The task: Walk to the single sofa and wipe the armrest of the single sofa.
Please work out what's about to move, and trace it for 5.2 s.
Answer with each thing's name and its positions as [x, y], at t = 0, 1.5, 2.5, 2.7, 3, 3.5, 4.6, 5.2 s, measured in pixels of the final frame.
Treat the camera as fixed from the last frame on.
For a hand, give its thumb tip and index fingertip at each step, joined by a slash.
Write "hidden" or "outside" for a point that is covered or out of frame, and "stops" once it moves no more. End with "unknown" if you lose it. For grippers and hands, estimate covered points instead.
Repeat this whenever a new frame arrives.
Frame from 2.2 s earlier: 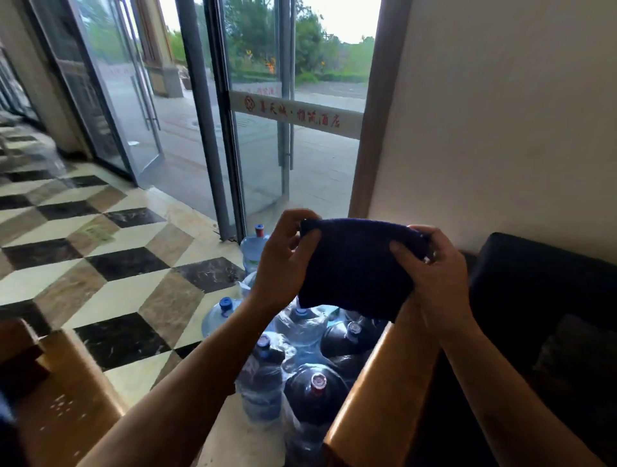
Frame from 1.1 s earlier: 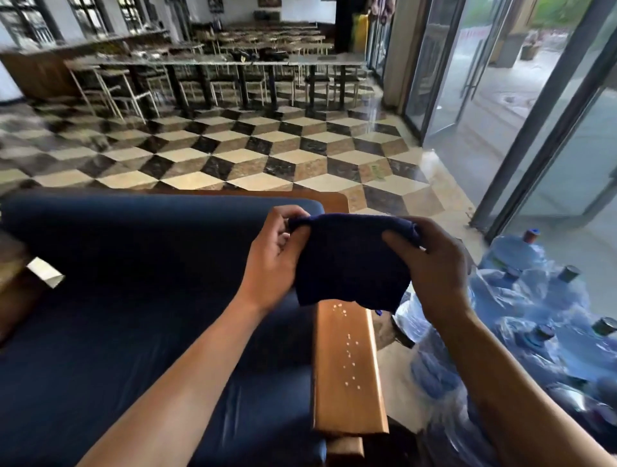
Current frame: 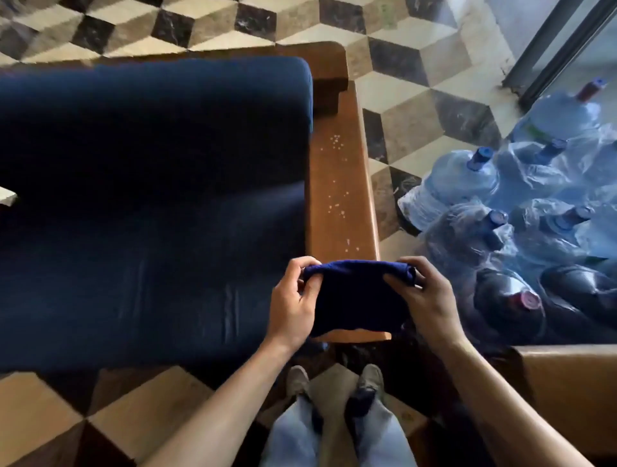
blue cleaning cloth: [359, 295] [362, 220] [339, 307] [328, 209] [335, 231] [360, 175] [371, 329] [319, 233]
left hand: [318, 279]/[320, 274] [367, 230]/[373, 225] [345, 310]/[336, 294] [331, 211]/[322, 197] [336, 248]/[343, 230] [359, 180]/[365, 167] [376, 354]/[386, 342] [322, 219]/[305, 214]
right hand: [383, 283]/[390, 275] [336, 334]/[325, 328] [353, 234]/[357, 221] [352, 230]/[357, 218] [343, 237]/[356, 215] [336, 244]/[348, 222] [365, 246]/[370, 227] [352, 213]/[360, 197]

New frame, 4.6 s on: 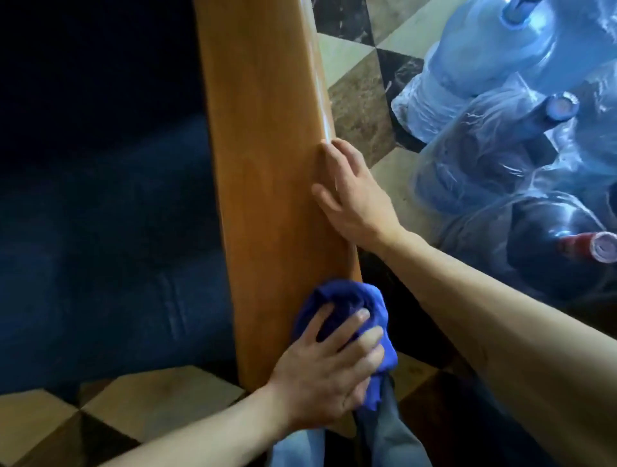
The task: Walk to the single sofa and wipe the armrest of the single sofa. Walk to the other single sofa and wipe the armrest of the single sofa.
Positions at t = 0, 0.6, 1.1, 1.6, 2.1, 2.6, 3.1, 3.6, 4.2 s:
blue cleaning cloth: [347, 329] [232, 173] [251, 339] [238, 108] outside [293, 0] [305, 242] [288, 263] hidden
left hand: [357, 375]/[374, 350] [226, 145]/[197, 140] [266, 348]/[235, 317] [265, 113]/[253, 84] outside [316, 36]/[316, 9] [292, 240]/[288, 201] [240, 245]/[236, 232] unknown
right hand: [318, 186]/[326, 144] [284, 120]/[298, 78] [280, 115]/[295, 76] [287, 64]/[296, 36] [258, 90]/[243, 65] [329, 0]/outside [316, 229]/[318, 188] [305, 227]/[313, 206] unknown

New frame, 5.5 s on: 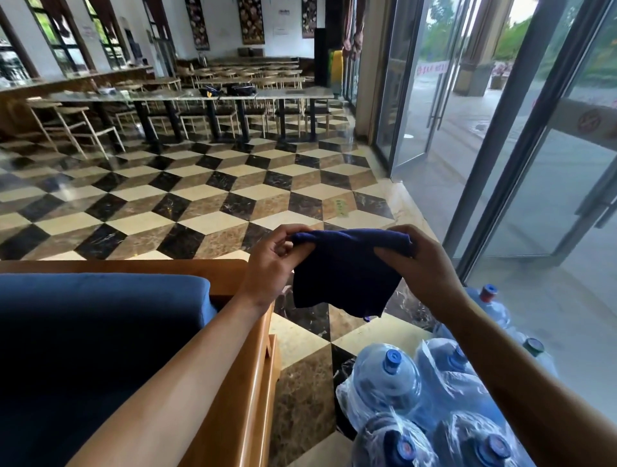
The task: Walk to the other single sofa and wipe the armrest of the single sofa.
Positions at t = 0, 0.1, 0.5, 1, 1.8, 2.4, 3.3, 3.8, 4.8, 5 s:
blue cleaning cloth: [347, 271] [346, 265] [333, 250] [295, 190] [315, 142] [288, 124] [200, 130] [192, 132] [113, 143] [88, 145]
left hand: [308, 246]/[312, 231] [307, 242]/[313, 227] [301, 224]/[306, 212] [273, 179]/[274, 170] [299, 137]/[300, 128] [274, 120]/[274, 114] [181, 133]/[177, 127] [177, 135]/[174, 127] [93, 146]/[87, 138] [64, 147]/[59, 138]
right hand: [379, 249]/[378, 234] [378, 246]/[378, 231] [360, 226]/[362, 215] [316, 179]/[318, 170] [329, 135]/[329, 130] [299, 117]/[298, 114] [199, 120]/[198, 116] [188, 123]/[186, 117] [112, 133]/[109, 128] [88, 136]/[84, 131]

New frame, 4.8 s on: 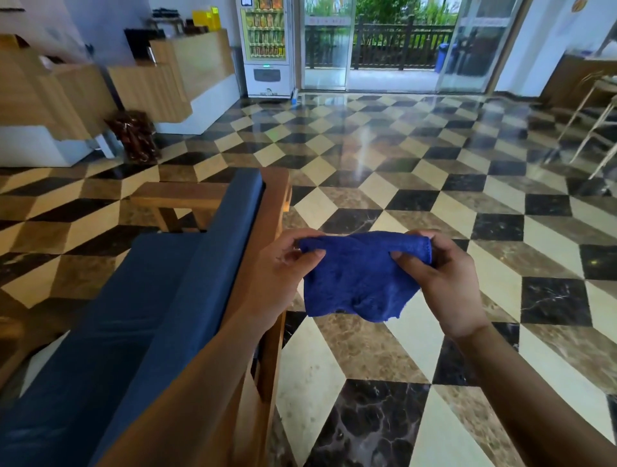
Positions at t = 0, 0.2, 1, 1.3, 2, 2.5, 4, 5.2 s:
blue cleaning cloth: [361, 274] [347, 233] [371, 137] [359, 123] [335, 91] [335, 75] [237, 90] [196, 77]
left hand: [320, 251]/[323, 234] [312, 212]/[316, 196] [348, 126]/[351, 115] [340, 113]/[342, 103] [322, 86]/[323, 78] [321, 73]/[323, 65] [231, 89]/[227, 86] [186, 77]/[184, 71]
right hand: [397, 252]/[401, 241] [378, 216]/[380, 206] [386, 127]/[389, 117] [373, 114]/[374, 107] [347, 86]/[347, 79] [343, 68]/[343, 62] [233, 83]/[229, 80] [193, 71]/[189, 67]

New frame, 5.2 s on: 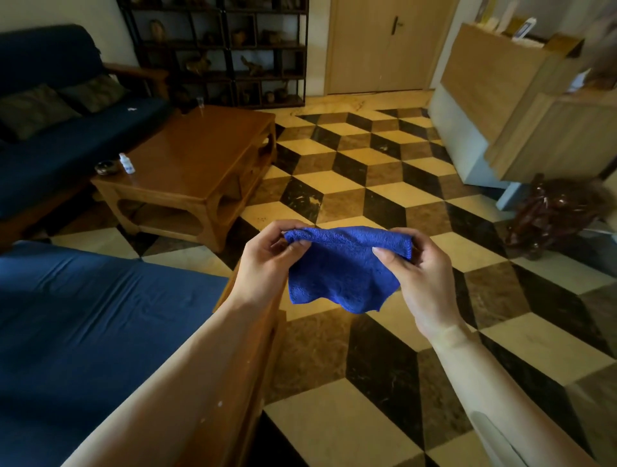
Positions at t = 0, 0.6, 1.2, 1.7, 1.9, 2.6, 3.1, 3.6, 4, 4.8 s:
blue cleaning cloth: [344, 268] [369, 185] [357, 119] [365, 89] [353, 83] [237, 85] [197, 125] [238, 168] [257, 211] [266, 274]
left hand: [302, 241]/[309, 228] [338, 168]/[343, 158] [335, 107]/[341, 98] [343, 81]/[347, 73] [331, 78]/[335, 70] [219, 91]/[218, 78] [192, 137]/[188, 122] [252, 179]/[246, 167] [272, 216]/[268, 219] [261, 263]/[254, 277]
right hand: [378, 249]/[386, 234] [394, 172]/[398, 163] [376, 109]/[380, 102] [376, 80]/[377, 73] [361, 74]/[362, 68] [238, 72]/[236, 66] [182, 117]/[175, 110] [216, 165]/[212, 160] [238, 214]/[234, 214] [242, 269]/[233, 281]

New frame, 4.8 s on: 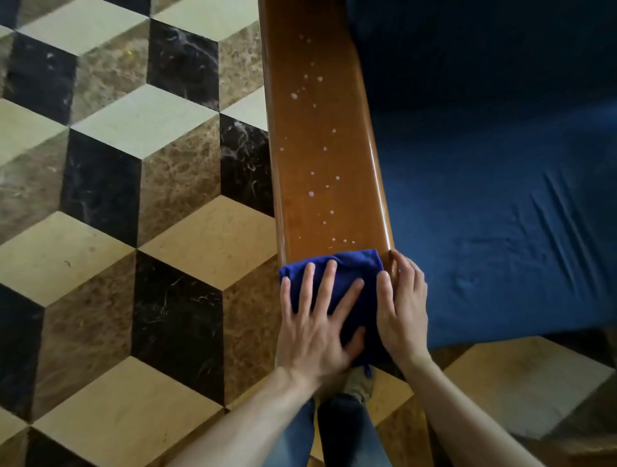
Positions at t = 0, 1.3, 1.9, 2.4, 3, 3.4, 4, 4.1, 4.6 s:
blue cleaning cloth: [334, 297] [342, 161] [294, 62] [309, 24] [340, 111] outside [303, 154] [320, 241] [288, 133]
left hand: [361, 322]/[354, 278] [350, 192]/[349, 167] [312, 81]/[307, 61] [330, 29]/[322, 12] [335, 127]/[350, 109] outside [322, 186]/[324, 160] [338, 265]/[341, 233] [289, 134]/[268, 124]
right hand: [385, 272]/[390, 252] [404, 240]/[417, 209] [336, 161]/[351, 134] [326, 157]/[357, 124] [333, 161]/[365, 131] [320, 139]/[349, 118] [344, 152]/[354, 127] [348, 156]/[350, 132] [346, 166]/[347, 142]

